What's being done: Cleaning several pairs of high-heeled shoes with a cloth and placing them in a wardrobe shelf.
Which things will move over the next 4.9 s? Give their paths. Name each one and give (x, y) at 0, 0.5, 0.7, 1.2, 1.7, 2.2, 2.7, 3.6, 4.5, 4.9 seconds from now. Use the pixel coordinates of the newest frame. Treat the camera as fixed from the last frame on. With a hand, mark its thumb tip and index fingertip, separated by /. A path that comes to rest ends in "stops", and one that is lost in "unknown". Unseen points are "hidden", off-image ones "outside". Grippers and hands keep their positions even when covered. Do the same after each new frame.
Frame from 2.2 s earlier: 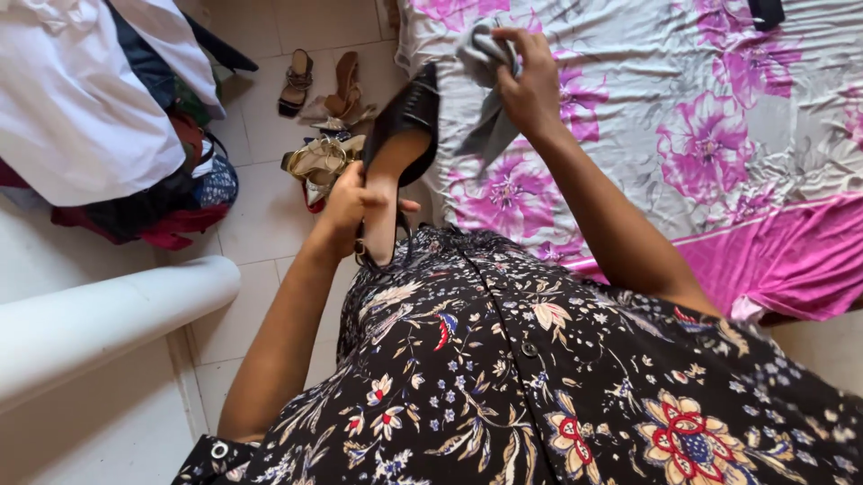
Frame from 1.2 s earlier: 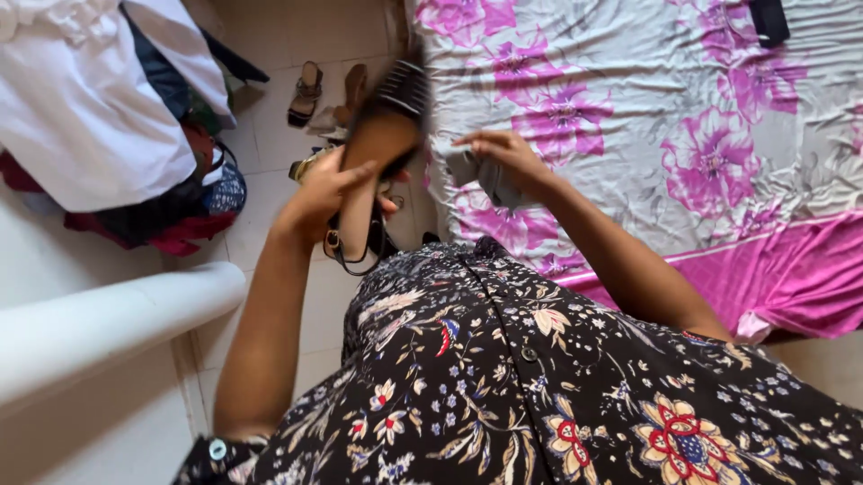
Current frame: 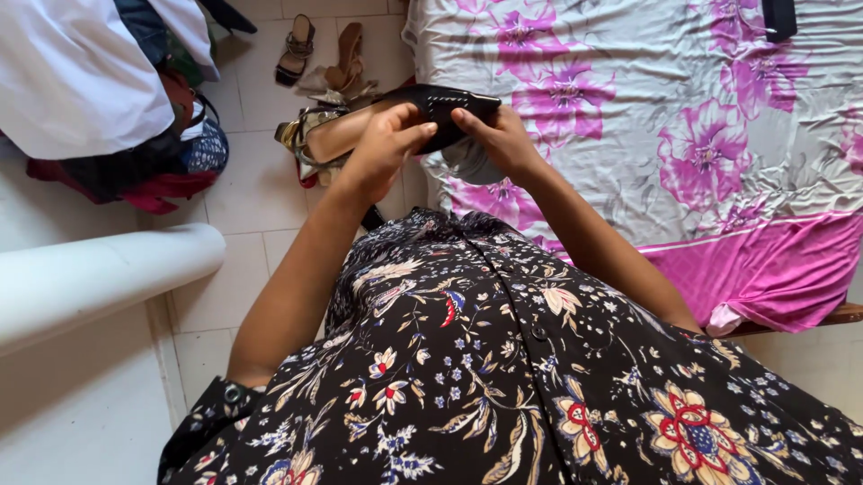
black pointed slingback heel: (398, 116) (371, 126) (367, 121) (340, 104) (281, 30) (297, 21) outside outside outside outside
grey cleaning cloth: (472, 159) (470, 110) (453, 103) (439, 105) (401, 50) (391, 3) outside outside outside outside
left hand: (431, 126)/(437, 116) (429, 142)/(438, 99) (424, 139)/(428, 101) (403, 127)/(405, 90) (345, 69)/(339, 36) (344, 73)/(364, 37) (330, 32)/outside (360, 3)/outside outside outside
right hand: (461, 112)/(453, 118) (470, 93)/(467, 73) (443, 122)/(441, 98) (432, 107)/(414, 88) (400, 65)/(386, 50) (393, 2)/outside outside outside outside outside

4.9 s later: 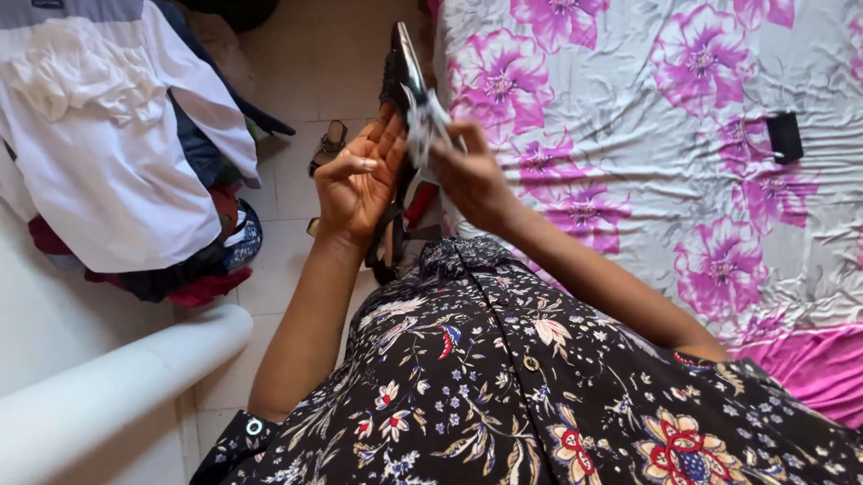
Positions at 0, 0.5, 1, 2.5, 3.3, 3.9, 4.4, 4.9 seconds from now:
black pointed slingback heel: (403, 121) (419, 173) (414, 118) (456, 158) (407, 162) (409, 186) (434, 202) (445, 201)
grey cleaning cloth: (427, 135) (460, 146) (421, 146) (488, 218) (488, 159) (557, 144) (508, 234) (474, 185)
left hand: (367, 161)/(393, 104) (405, 194)/(428, 127) (377, 170)/(403, 120) (430, 171)/(401, 114) (406, 193)/(403, 157) (406, 208)/(420, 179) (430, 224)/(430, 197) (452, 218)/(446, 192)
right hand: (435, 159)/(418, 144) (449, 72)/(433, 45) (428, 158)/(416, 125) (471, 178)/(461, 179) (543, 122)/(489, 129) (540, 160)/(543, 166) (531, 225)/(523, 210) (465, 209)/(469, 180)

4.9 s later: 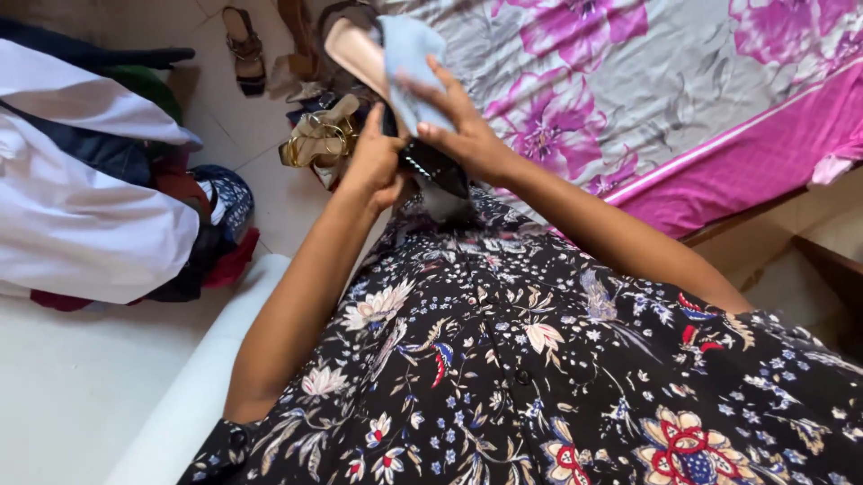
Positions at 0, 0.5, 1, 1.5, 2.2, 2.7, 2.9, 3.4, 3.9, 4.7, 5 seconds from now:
black pointed slingback heel: (395, 110) (406, 48) outside outside (382, 36) (316, 28) (321, 29) (190, 36) (216, 48) (278, 80) (260, 95)
grey cleaning cloth: (418, 88) (443, 48) (440, 9) (442, 9) outside outside outside (418, 50) outside outside outside
left hand: (413, 134)/(391, 94) (439, 87)/(401, 70) (426, 64)/outside (461, 103)/(434, 13) (446, 128)/(407, 53) (431, 133)/(391, 100) (444, 149)/(398, 99) (204, 76)/(183, 13) (141, 143)/outside (240, 83)/(269, 62) (191, 117)/(251, 82)
right hand: (420, 130)/(409, 80) (397, 28)/(392, 40) (440, 56)/outside (449, 20)/outside (422, 7)/outside (394, 26)/outside (366, 4)/outside (446, 17)/(436, 17) (294, 35)/outside outside outside

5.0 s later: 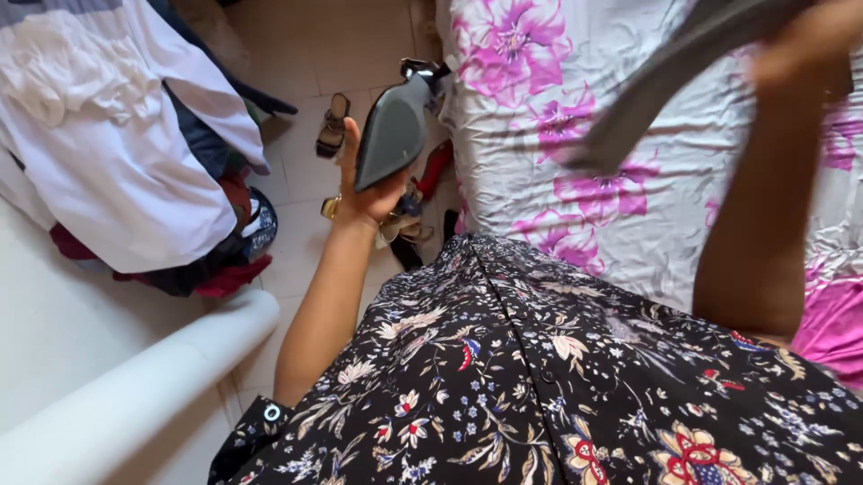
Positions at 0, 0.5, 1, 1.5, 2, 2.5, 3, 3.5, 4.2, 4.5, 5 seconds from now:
black pointed slingback heel: (395, 128) (413, 111) (407, 127) (398, 136) (427, 167) (437, 184) (421, 170) (404, 178) (423, 173) (442, 195) (441, 199)
grey cleaning cloth: (674, 67) (489, 256) (595, 72) (768, 16) (509, 142) (496, 167) (448, 205) (499, 205) (574, 205) (527, 158) (521, 173)
left hand: (346, 122)/(393, 119) (374, 109)/(412, 101) (375, 123)/(409, 119) (372, 121)/(396, 131) (427, 139)/(441, 148) (436, 151)/(445, 159) (411, 148)/(424, 157) (385, 174)/(403, 168) (398, 180)/(418, 167) (429, 201)/(439, 191) (425, 222)/(426, 201)
right hand: (637, 71)/(624, 64) (544, 236)/(514, 179) (557, 181)/(541, 174) (571, 176)/(556, 172) (485, 234)/(479, 224) (520, 184)/(508, 173) (476, 224)/(476, 215) (623, 165)/(597, 146) (590, 160)/(569, 139) (528, 163)/(513, 131) (536, 164)/(522, 146)

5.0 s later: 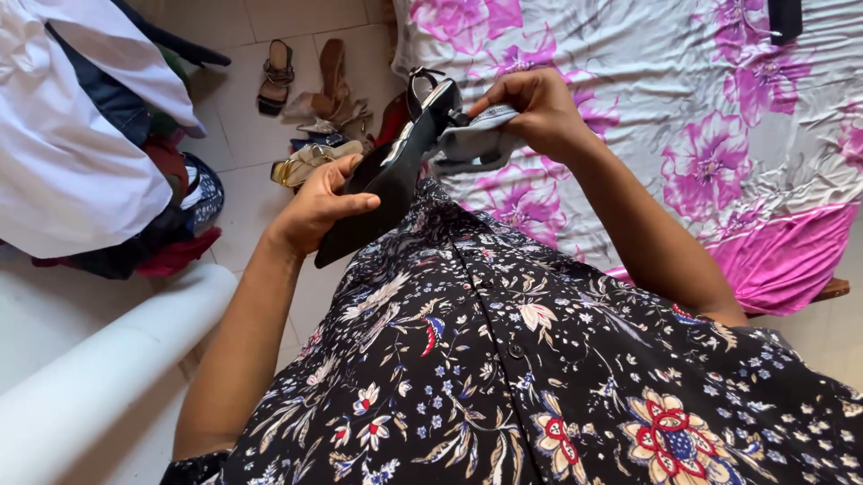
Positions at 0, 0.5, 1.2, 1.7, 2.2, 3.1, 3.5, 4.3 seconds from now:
black pointed slingback heel: (392, 175) (411, 180) (398, 232) (351, 273) (393, 387) outside outside outside
grey cleaning cloth: (479, 141) (494, 163) (498, 189) (465, 222) (451, 400) outside outside outside
left hand: (376, 202)/(376, 178) (390, 222)/(389, 191) (370, 233)/(386, 200) (335, 254)/(376, 222) (361, 355)/(386, 334) outside outside outside
right hand: (494, 131)/(478, 112) (498, 153)/(483, 125) (519, 161)/(506, 141) (494, 204)/(502, 193) (452, 411)/(478, 397) outside outside outside

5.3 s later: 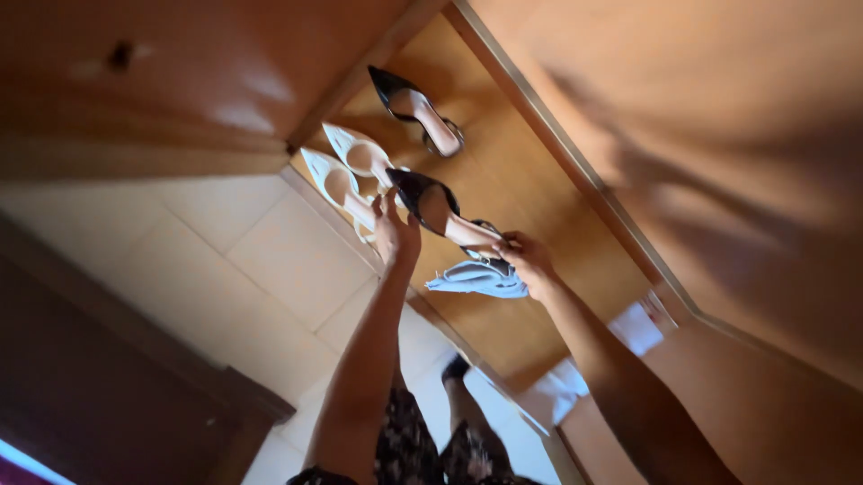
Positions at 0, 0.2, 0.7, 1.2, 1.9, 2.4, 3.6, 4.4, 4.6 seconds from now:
black pointed slingback heel: (445, 216) (423, 171) (405, 125) (411, 126) (413, 139) stops
grey cleaning cloth: (481, 279) (458, 234) (452, 211) (456, 218) (464, 211) (471, 217) (461, 466) (307, 373) (390, 318)
left hand: (412, 217)/(395, 186) (396, 172)/(383, 142) (387, 137)/(378, 107) (396, 128)/(379, 96) (412, 107)/(418, 90) (416, 118)/(421, 103) outside/(446, 432) (329, 381)/(332, 369) (404, 331)/(390, 308)
right hand: (499, 247)/(498, 241) (476, 208)/(474, 205) (456, 172)/(454, 169) (454, 174)/(458, 173) (464, 151)/(478, 146) (477, 170)/(495, 162) (449, 426)/(441, 424) (279, 392)/(278, 356) (377, 322)/(376, 301)

